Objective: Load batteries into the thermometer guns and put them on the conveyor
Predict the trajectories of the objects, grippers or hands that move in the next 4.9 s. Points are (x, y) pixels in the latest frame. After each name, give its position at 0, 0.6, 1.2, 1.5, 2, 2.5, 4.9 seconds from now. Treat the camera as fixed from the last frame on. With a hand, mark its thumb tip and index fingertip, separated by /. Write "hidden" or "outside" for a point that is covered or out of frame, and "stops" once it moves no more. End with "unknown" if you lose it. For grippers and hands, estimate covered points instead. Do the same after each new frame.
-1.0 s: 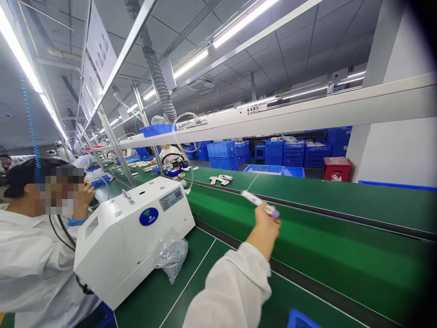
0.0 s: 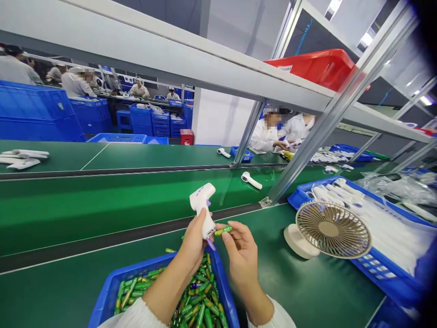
white and purple thermometer gun: (204, 210) (202, 208) (211, 219) (181, 206) (207, 218) (204, 222) (190, 183)
white and purple thermometer gun: hidden hidden hidden outside outside outside (58, 180)
green battery: (223, 231) (213, 235) (219, 243) (188, 217) (215, 238) hidden hidden
left hand: (208, 207)/(212, 215) (204, 206)/(211, 213) (214, 210)/(220, 220) (181, 201)/(192, 205) (208, 212)/(218, 219) (214, 216)/(221, 226) (70, 185)/(75, 187)
right hand: (224, 234)/(226, 225) (218, 239)/(213, 229) (222, 239)/(231, 245) (202, 278)/(202, 284) (226, 242)/(225, 236) (218, 250)/(219, 233) (210, 230)/(206, 237)

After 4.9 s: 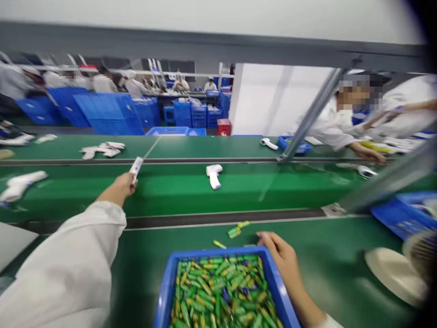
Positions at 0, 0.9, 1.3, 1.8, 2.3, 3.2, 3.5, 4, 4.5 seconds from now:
white and purple thermometer gun: (136, 169) (259, 215) (314, 239) (311, 234) (314, 233) (269, 220) (273, 218) (294, 222) (306, 230)
green battery: hidden hidden (289, 249) (283, 246) (278, 244) (253, 223) (252, 224) hidden hidden
green battery: hidden hidden hidden hidden hidden hidden hidden (284, 248) (312, 266)
left hand: (141, 172)/(144, 174) (238, 190)/(241, 196) (279, 216)/(276, 223) (286, 221)/(274, 226) (284, 219)/(275, 230) (253, 203)/(259, 212) (253, 206)/(258, 212) (271, 212)/(271, 217) (294, 226)/(281, 226)
right hand: (266, 236)/(259, 240) (259, 294)/(235, 280) (300, 265)/(297, 250) (291, 261)/(270, 246) (303, 260)/(299, 251) (267, 280)/(267, 284) (255, 283)/(260, 294) (289, 255)/(281, 246) (300, 258)/(300, 255)

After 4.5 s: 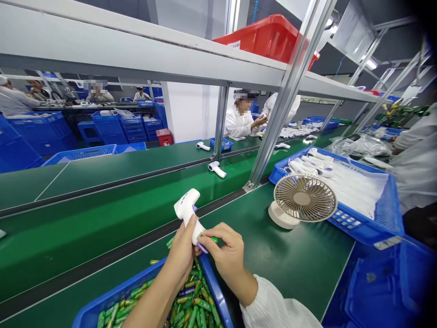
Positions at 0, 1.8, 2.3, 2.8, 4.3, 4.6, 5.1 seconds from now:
white and purple thermometer gun: (190, 215) hidden hidden (162, 184) stops

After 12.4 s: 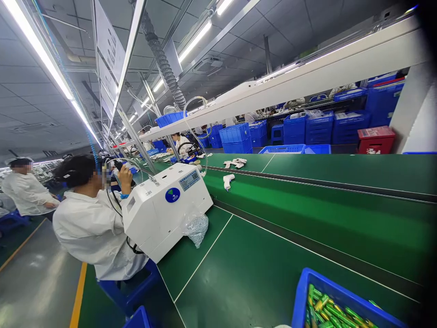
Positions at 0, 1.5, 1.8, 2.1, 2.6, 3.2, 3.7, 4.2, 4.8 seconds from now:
white and purple thermometer gun: (228, 181) (228, 181) (228, 181) (228, 181) (350, 180) hidden hidden outside hidden

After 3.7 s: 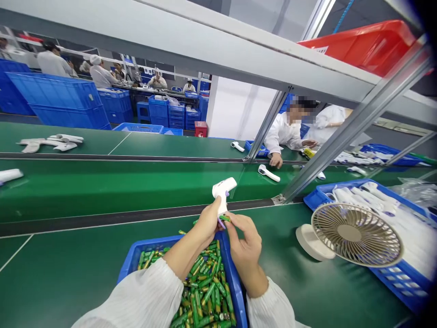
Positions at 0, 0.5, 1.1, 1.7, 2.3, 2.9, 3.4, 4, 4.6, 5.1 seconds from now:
white and purple thermometer gun: (223, 198) (201, 200) (217, 196) (241, 208) (233, 209) (226, 204) (192, 173) stops
white and purple thermometer gun: (10, 176) (10, 176) (10, 176) (10, 176) (10, 176) (10, 176) (10, 176) (146, 170) (208, 200) (219, 207)
green battery: (225, 218) (210, 207) (225, 222) (242, 238) (230, 222) hidden hidden hidden hidden hidden
green battery: hidden hidden (228, 220) (248, 238) (233, 220) hidden hidden hidden hidden hidden
green battery: hidden hidden hidden hidden hidden hidden hidden hidden (228, 232) (227, 222)
left hand: (224, 195)/(227, 206) (208, 193)/(215, 200) (224, 196)/(225, 206) (243, 211)/(244, 220) (228, 207)/(234, 213) (234, 203)/(232, 211) (161, 177)/(155, 174) (151, 167)/(154, 171) (213, 194)/(211, 199) (229, 200)/(227, 210)
right hand: (230, 225)/(228, 220) (215, 241)/(213, 245) (232, 223)/(228, 215) (268, 227)/(249, 206) (231, 235)/(237, 217) (237, 223)/(233, 217) (242, 216)/(233, 215) (227, 231)/(222, 229) (229, 239)/(233, 234) (237, 234)/(232, 224)

